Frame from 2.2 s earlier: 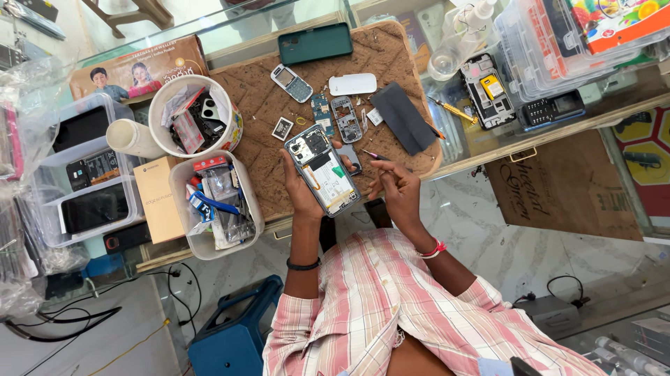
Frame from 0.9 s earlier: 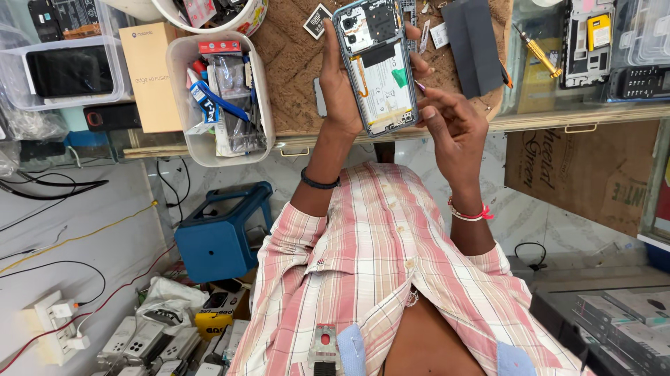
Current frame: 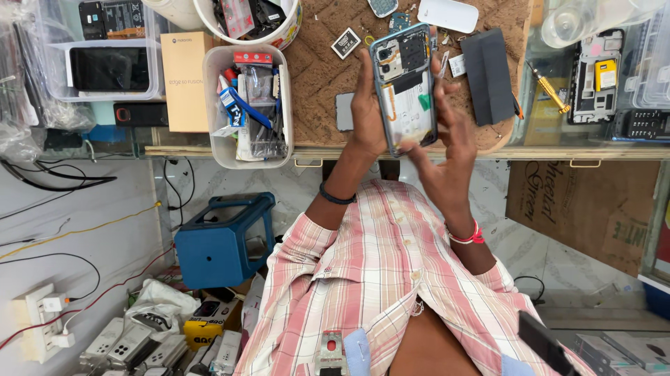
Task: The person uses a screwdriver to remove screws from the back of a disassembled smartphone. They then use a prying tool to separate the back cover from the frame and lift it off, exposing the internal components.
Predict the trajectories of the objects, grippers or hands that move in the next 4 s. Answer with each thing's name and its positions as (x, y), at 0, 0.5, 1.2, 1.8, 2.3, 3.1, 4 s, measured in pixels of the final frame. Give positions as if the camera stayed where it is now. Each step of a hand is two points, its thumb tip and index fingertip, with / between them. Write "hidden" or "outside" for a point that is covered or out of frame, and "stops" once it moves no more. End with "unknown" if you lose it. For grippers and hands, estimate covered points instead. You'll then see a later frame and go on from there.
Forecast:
blue-framed smartphone with exposed internals: (404, 90) (418, 93) (435, 112) (449, 141) (446, 163) (443, 179) (441, 174)
left hand: (362, 56)/(428, 45) (399, 76)/(394, 52) (415, 108)/(415, 93) (413, 152)/(425, 138) (412, 175)/(420, 165) (402, 189)/(411, 181) (397, 191)/(405, 178)
right hand: (403, 143)/(438, 99) (412, 109)/(426, 81) (405, 156)/(465, 84) (424, 163)/(485, 118) (432, 168)/(485, 137) (430, 183)/(474, 155) (439, 199)/(465, 155)

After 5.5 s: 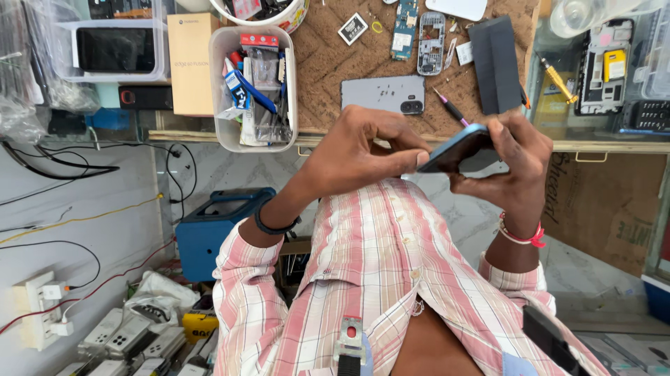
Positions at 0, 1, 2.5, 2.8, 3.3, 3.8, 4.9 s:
blue-framed smartphone with exposed internals: (459, 151) (498, 169) (471, 152) (461, 150) (449, 130) (448, 134) (426, 111)
left hand: (418, 160)/(426, 152) (445, 178)/(450, 170) (403, 143)/(417, 126) (393, 140)/(409, 130) (404, 131)/(401, 119) (409, 132)/(399, 133) (393, 88)/(391, 92)
right hand: (446, 169)/(487, 121) (454, 156)/(548, 191) (474, 168)/(478, 163) (461, 151)/(475, 158) (439, 150)/(466, 119) (438, 152)/(468, 125) (427, 147)/(443, 77)

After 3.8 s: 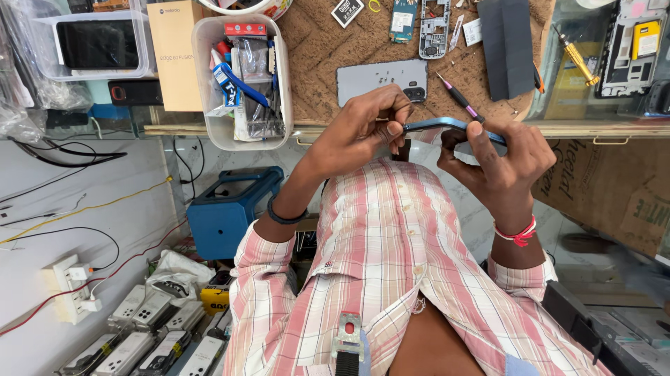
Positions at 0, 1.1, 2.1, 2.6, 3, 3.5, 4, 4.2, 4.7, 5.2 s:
blue-framed smartphone with exposed internals: (450, 128) (429, 98) (433, 94) (453, 117) (455, 132) (469, 137) (464, 146) (460, 147) (461, 141) (467, 137)
left hand: (408, 126)/(396, 127) (393, 71)/(391, 76) (369, 68)/(365, 65) (409, 110)/(422, 102) (418, 132)/(429, 123) (420, 136)/(433, 119) (413, 143)/(424, 130) (409, 149)/(425, 134) (411, 145)/(425, 123) (420, 139)/(435, 123)
right hand: (440, 145)/(473, 122) (430, 136)/(447, 61) (439, 132)/(449, 60) (434, 143)/(487, 82) (438, 145)/(492, 96) (441, 159)/(517, 99) (448, 159)/(508, 108) (449, 162)/(503, 106) (442, 162)/(495, 99) (443, 166)/(501, 93)

